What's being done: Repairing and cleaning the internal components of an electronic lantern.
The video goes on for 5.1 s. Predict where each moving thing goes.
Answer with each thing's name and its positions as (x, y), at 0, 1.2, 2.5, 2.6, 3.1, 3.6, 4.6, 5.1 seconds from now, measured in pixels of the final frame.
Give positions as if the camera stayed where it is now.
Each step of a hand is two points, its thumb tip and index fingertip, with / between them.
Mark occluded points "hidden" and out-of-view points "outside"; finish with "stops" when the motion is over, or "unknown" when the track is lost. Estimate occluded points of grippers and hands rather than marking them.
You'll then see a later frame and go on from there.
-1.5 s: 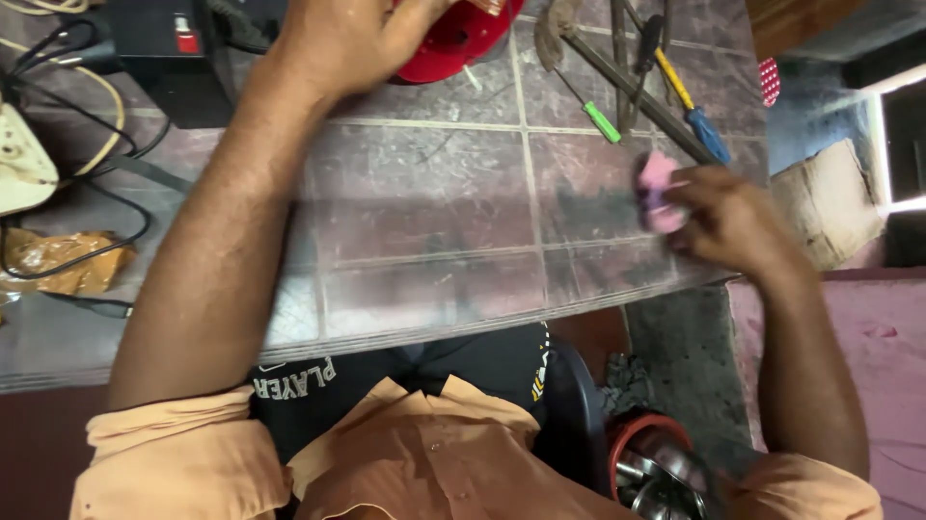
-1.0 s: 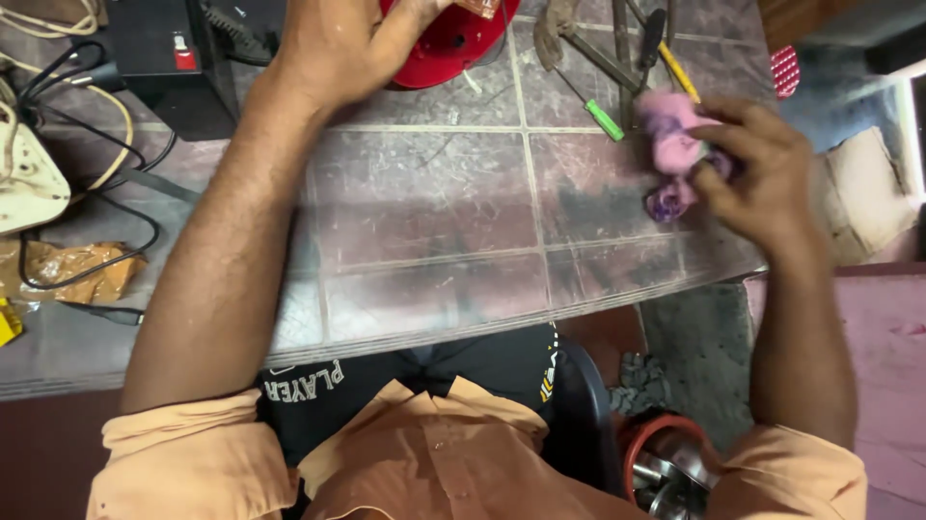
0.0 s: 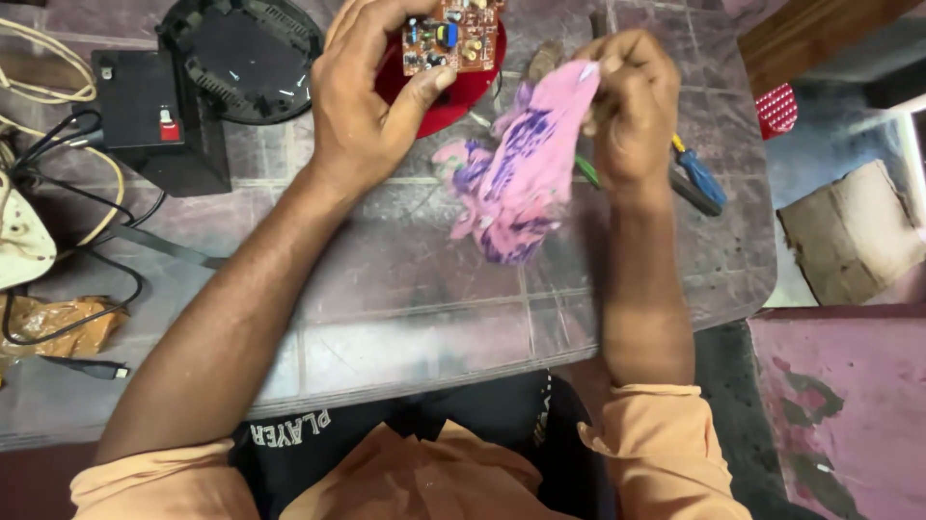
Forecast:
pink and purple cloth: (521, 166) (640, 161) (564, 208) (560, 200) (541, 159) (492, 192) (490, 196) (477, 200)
brown circuit board: (451, 35) (453, 41) (471, 71) (471, 72) (473, 83) (448, 71) (470, 69) (470, 80)
red lantern housing: (446, 84) (446, 88) (418, 97) (417, 99) (425, 109) (461, 77) (466, 69) (457, 72)
left hand: (448, 66)/(421, 16) (447, 76)/(420, 22) (450, 130)/(425, 17) (453, 128)/(422, 18) (457, 142)/(422, 29) (464, 128)/(412, 16) (464, 109)/(443, 42) (436, 103)/(445, 39)
right hand: (601, 70)/(599, 72) (683, 74)/(695, 67) (521, 112)/(529, 67) (529, 129)/(539, 89) (572, 79)/(581, 84) (487, 117)/(476, 75) (473, 126)/(485, 102) (470, 142)/(476, 142)

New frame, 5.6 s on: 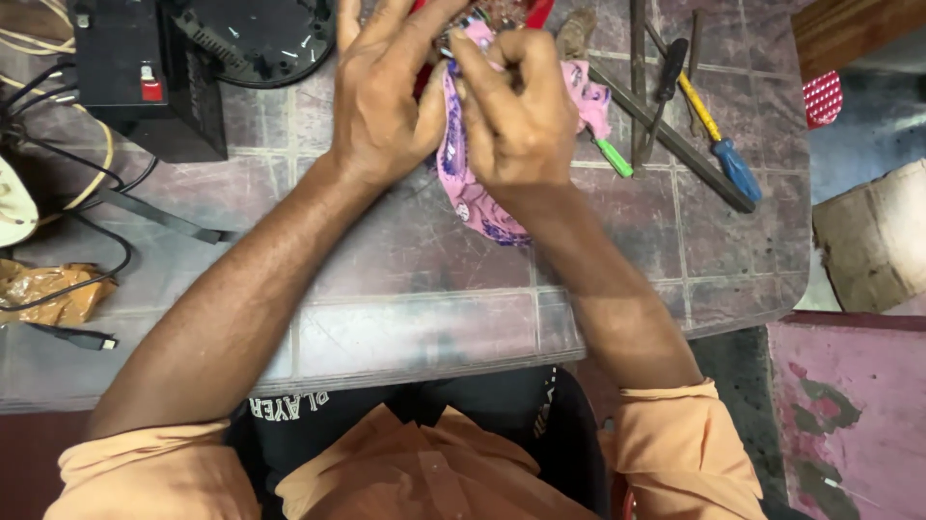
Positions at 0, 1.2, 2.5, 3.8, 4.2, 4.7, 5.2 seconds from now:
pink and purple cloth: (470, 170) (514, 163) (485, 180) (510, 209) stops
brown circuit board: (489, 17) (492, 50) (487, 35) (484, 57) stops
green-handled screwdriver: (605, 147) (605, 147) (605, 147) (614, 162) (744, 54) (738, 36) (654, 59)
red lantern housing: (477, 22) (470, 30) (483, 25) (478, 43) (485, 42) (480, 45) (480, 48)
left hand: (449, 57)/outside (449, 73)/(462, 10) (441, 60)/outside (435, 49)/(441, 13) (442, 51)/(450, 10) stops
right hand: (468, 81)/(464, 39) (556, 73)/(578, 69) (519, 103)/(520, 83) (612, 146)/(620, 116) (771, 5)/outside (710, 18)/(733, 27) (629, 53)/(646, 33)

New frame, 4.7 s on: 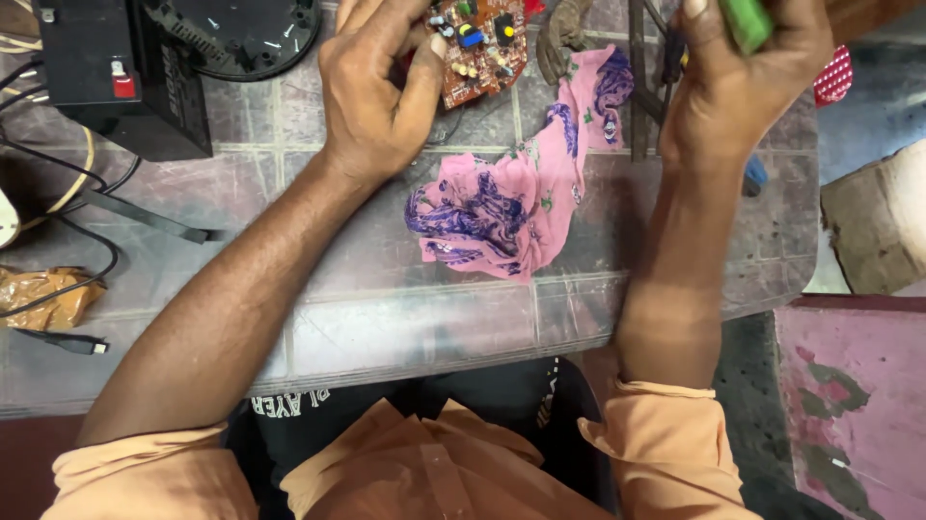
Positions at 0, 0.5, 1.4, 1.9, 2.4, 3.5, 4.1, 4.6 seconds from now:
green-handled screwdriver: (741, 14) (649, 41) (650, 40) (638, 66) (622, 68) (568, 105) (586, 98) (585, 99)
right hand: outside/(736, 6) (624, 37)/(643, 14) (618, 36)/(633, 18) (610, 54)/(632, 44) (592, 51)/(616, 46) (541, 99)/(565, 84) (561, 91)/(581, 71) (561, 90)/(578, 74)

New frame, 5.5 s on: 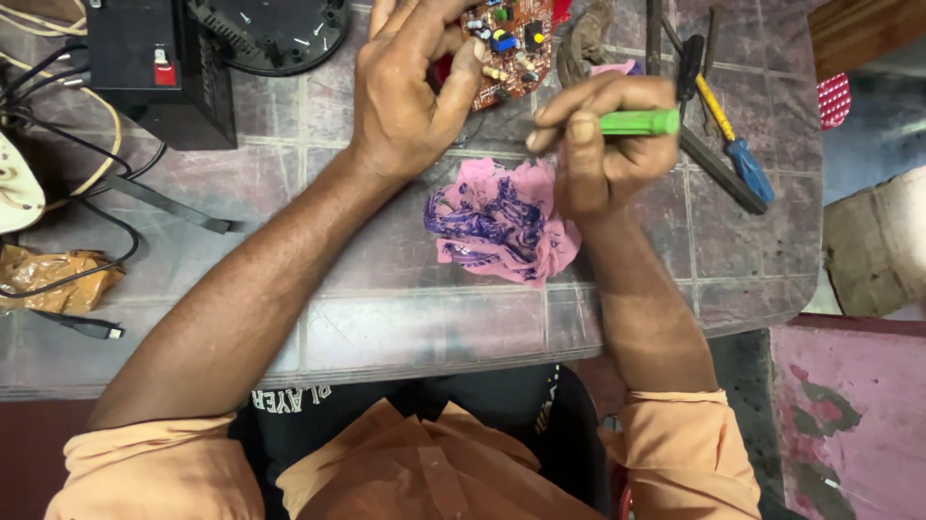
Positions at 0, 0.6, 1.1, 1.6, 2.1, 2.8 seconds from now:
green-handled screwdriver: (608, 124) (605, 106) (603, 105) (597, 134) (570, 135) (661, 104)
right hand: (581, 116)/(598, 99) (579, 96)/(596, 82) (576, 93)/(590, 81) (569, 127)/(582, 112) (543, 124)/(554, 114) (644, 77)/(647, 76)

